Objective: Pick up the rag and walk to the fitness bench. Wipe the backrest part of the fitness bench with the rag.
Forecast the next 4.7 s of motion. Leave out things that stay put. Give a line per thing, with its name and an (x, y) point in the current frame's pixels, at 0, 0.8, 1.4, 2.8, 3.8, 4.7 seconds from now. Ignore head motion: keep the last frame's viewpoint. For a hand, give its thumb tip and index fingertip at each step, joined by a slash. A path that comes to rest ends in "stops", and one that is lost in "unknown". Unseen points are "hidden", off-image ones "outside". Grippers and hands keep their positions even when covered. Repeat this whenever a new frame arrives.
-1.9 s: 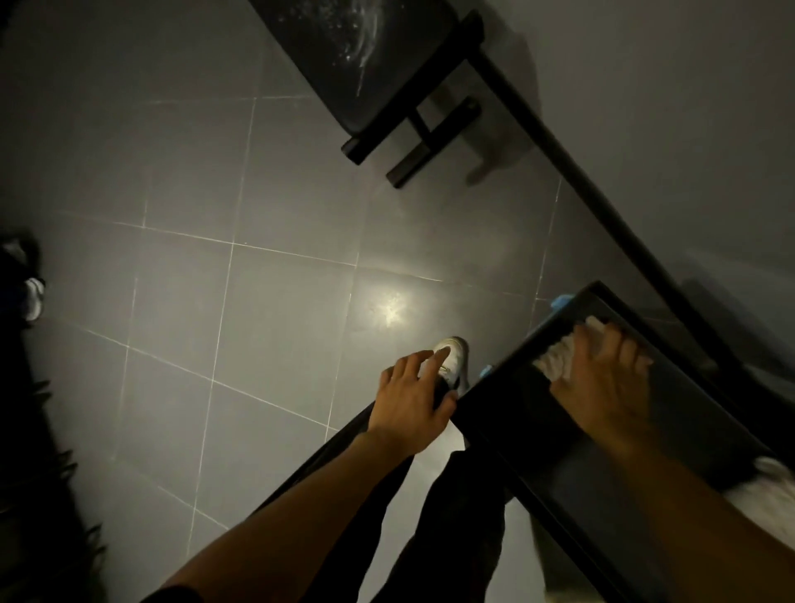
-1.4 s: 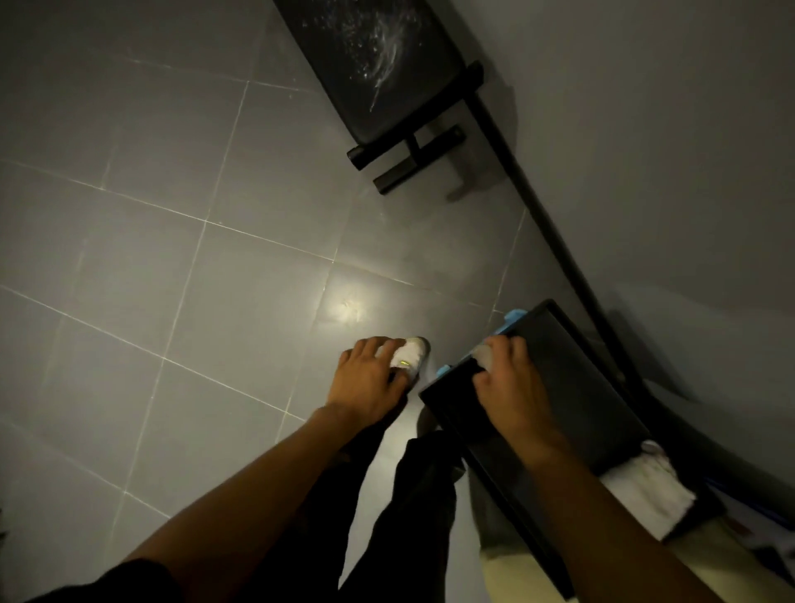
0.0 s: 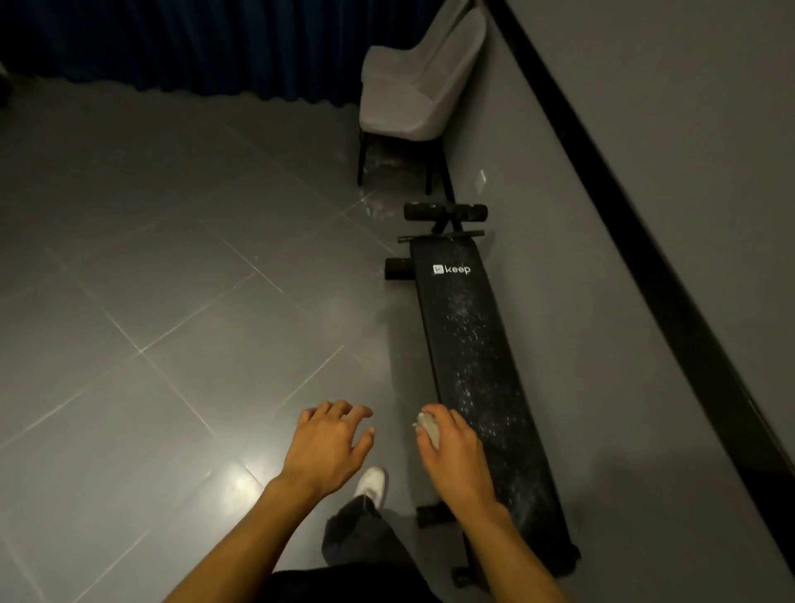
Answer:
small off-white rag: (427, 428) (417, 178) (430, 187) (431, 212) (422, 212) (432, 209)
left hand: (375, 423)/(370, 407) (382, 175)/(382, 181) (412, 187)/(416, 186) (410, 216)/(424, 203) stops
right hand: (417, 427)/(421, 409) (409, 181)/(419, 175) (426, 189)/(434, 190) (426, 209)/(429, 205) (419, 209)/(421, 204) (426, 207)/(427, 203)

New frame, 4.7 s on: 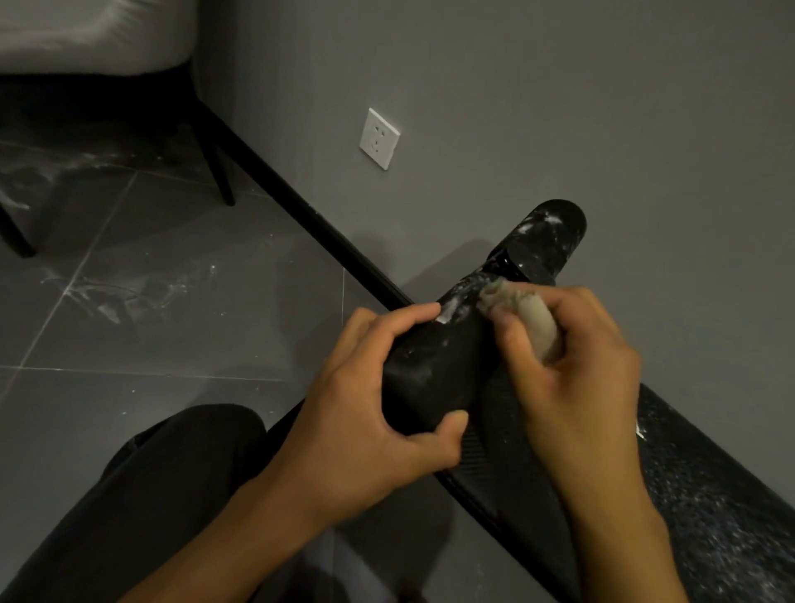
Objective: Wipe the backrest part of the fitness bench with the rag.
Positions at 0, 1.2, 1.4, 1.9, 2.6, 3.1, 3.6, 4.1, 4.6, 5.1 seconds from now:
small off-white rag: (528, 315) (536, 309) (506, 372) (517, 357) (523, 341) (534, 297) (486, 397) (513, 333) (488, 405) (517, 401)
left hand: (462, 427)/(444, 308) (453, 419)/(419, 329) (452, 419)/(419, 329) (441, 421)/(430, 334) (441, 424)/(432, 336) (436, 432)/(440, 346) (437, 432)/(431, 335) (436, 431)/(426, 333) (440, 429)/(418, 335) (437, 452)/(402, 330)
right hand: (494, 314)/(494, 298) (507, 300)/(508, 290) (483, 355)/(476, 340) (488, 344)/(486, 327) (497, 320)/(488, 308) (513, 287)/(507, 276) (458, 374)/(447, 362) (478, 325)/(475, 309) (455, 396)/(447, 372) (485, 399)/(486, 369)

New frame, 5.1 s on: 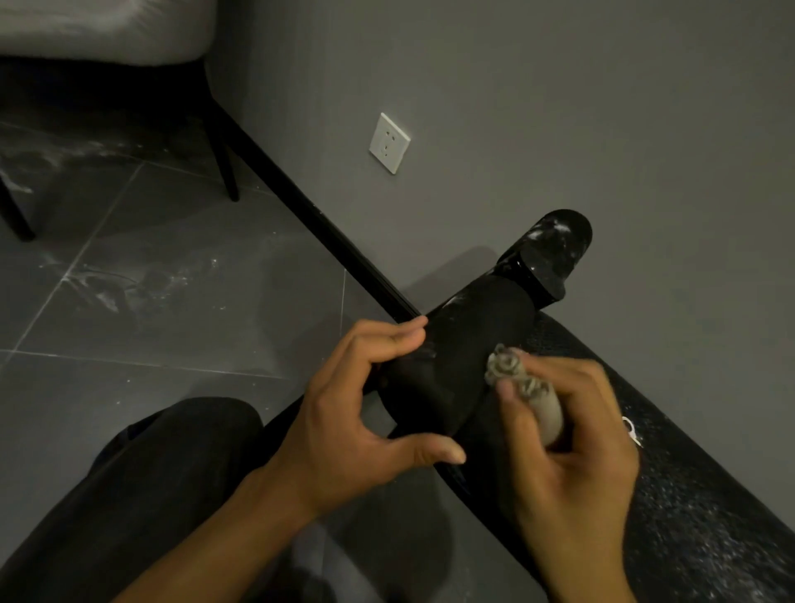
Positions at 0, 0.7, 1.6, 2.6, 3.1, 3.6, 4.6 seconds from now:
small off-white rag: (532, 394) (517, 392) (492, 435) (553, 324) (523, 376) (552, 319) (519, 375)
left hand: (455, 440)/(422, 322) (454, 425)/(424, 330) (455, 433)/(427, 318) (434, 422)/(438, 321) (439, 424)/(452, 331) (440, 422)/(454, 331) (465, 438)/(438, 327)
right hand: (501, 391)/(502, 363) (483, 380)/(489, 364) (464, 411)/(461, 391) (526, 311)/(523, 306) (495, 354)/(489, 337) (524, 304)/(520, 302) (491, 350)/(484, 341)

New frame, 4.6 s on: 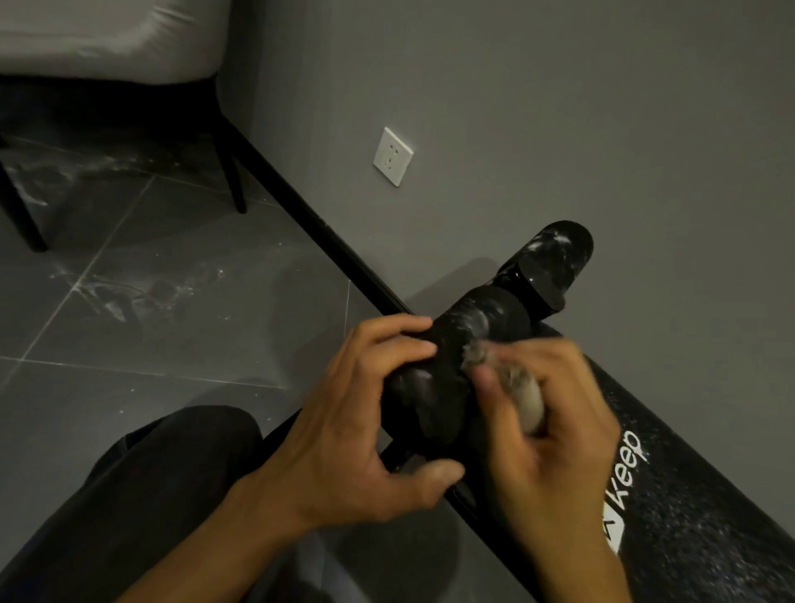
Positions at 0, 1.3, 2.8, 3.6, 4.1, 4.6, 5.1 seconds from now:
small off-white rag: (514, 387) (511, 386) (507, 368) (543, 341) (529, 370) (459, 464) (445, 487)
left hand: (460, 451)/(434, 338) (436, 433)/(445, 362) (436, 431)/(441, 364) (423, 433)/(458, 383) (449, 444)/(428, 344) (440, 437)/(402, 347) (438, 428)/(418, 345)
right hand: (486, 362)/(479, 352) (485, 364)/(479, 349) (474, 345)/(466, 338) (503, 320)/(498, 318) (492, 352)/(488, 340) (421, 444)/(418, 419) (414, 462)/(419, 439)

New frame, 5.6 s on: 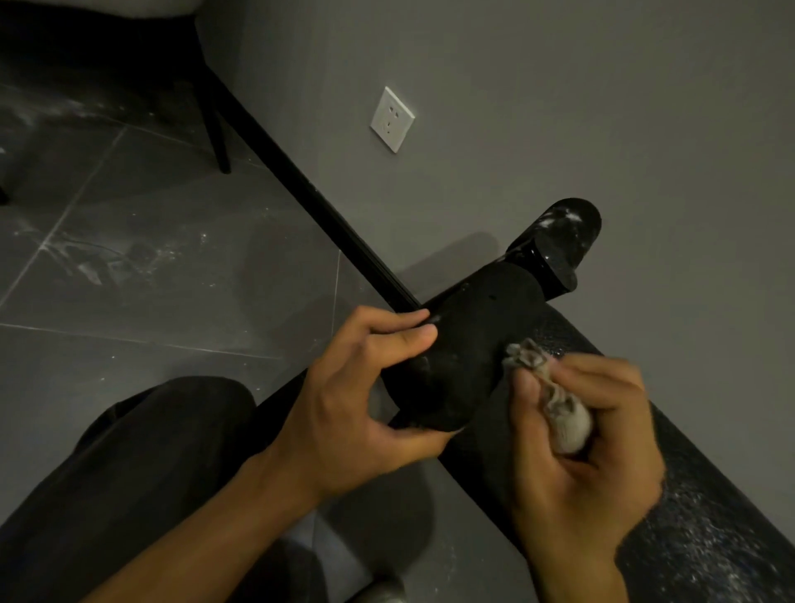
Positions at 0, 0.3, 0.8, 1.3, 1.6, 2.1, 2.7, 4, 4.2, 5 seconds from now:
small off-white rag: (554, 400) (544, 382) (489, 415) (524, 403) (547, 380) (523, 405) (524, 394) (552, 358) (491, 441) (552, 378)
left hand: (453, 416)/(427, 322) (444, 411)/(437, 329) (466, 419)/(433, 307) (448, 411)/(432, 316) (436, 416)/(461, 331) (460, 412)/(444, 315) (445, 410)/(461, 323) (441, 411)/(466, 331) (462, 412)/(461, 318) (463, 434)/(461, 319)
right hand: (517, 378)/(528, 378) (519, 361)/(514, 357) (462, 376)/(461, 366) (493, 371)/(498, 366) (516, 355)/(515, 351) (483, 375)/(496, 368) (491, 364)/(496, 349) (518, 338)/(515, 333) (447, 412)/(452, 394) (524, 353)/(520, 345)

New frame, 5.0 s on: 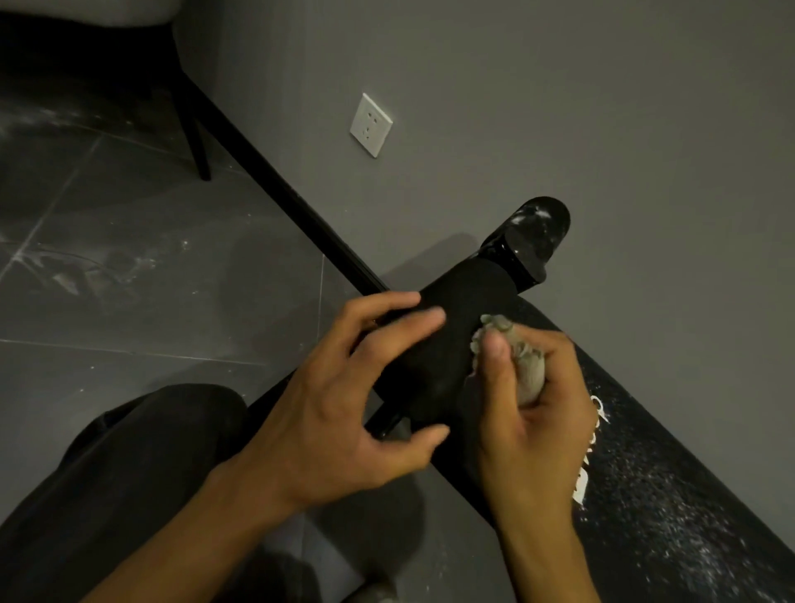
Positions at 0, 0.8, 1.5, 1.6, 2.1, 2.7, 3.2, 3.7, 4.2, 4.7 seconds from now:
small off-white rag: (519, 361) (498, 383) (471, 416) (512, 359) (540, 282) (550, 229) (585, 268) (569, 231) (567, 230) (563, 242)
black foam roller pad: (442, 338) (438, 338) (441, 335) (437, 339) (439, 337) (423, 347) stops
black foam roller pad: (529, 236) (529, 236) (529, 236) (529, 236) (529, 236) (552, 227) (555, 231) (520, 250) stops
left hand: (440, 419)/(434, 309) (440, 416)/(417, 309) (430, 418)/(430, 312) (439, 426)/(410, 300) (425, 387)/(419, 313) (524, 309)/(554, 208) (544, 288)/(550, 208) (514, 261)/(522, 236) (542, 268)/(531, 228) (523, 268)/(527, 220)
right hand: (493, 338)/(490, 332) (469, 370)/(473, 341) (443, 389)/(439, 372) (486, 351)/(481, 339) (525, 272)/(521, 265) (552, 233)/(538, 225) (560, 265)/(569, 246) (559, 232)/(557, 212) (558, 224)/(557, 211) (546, 237)/(546, 225)

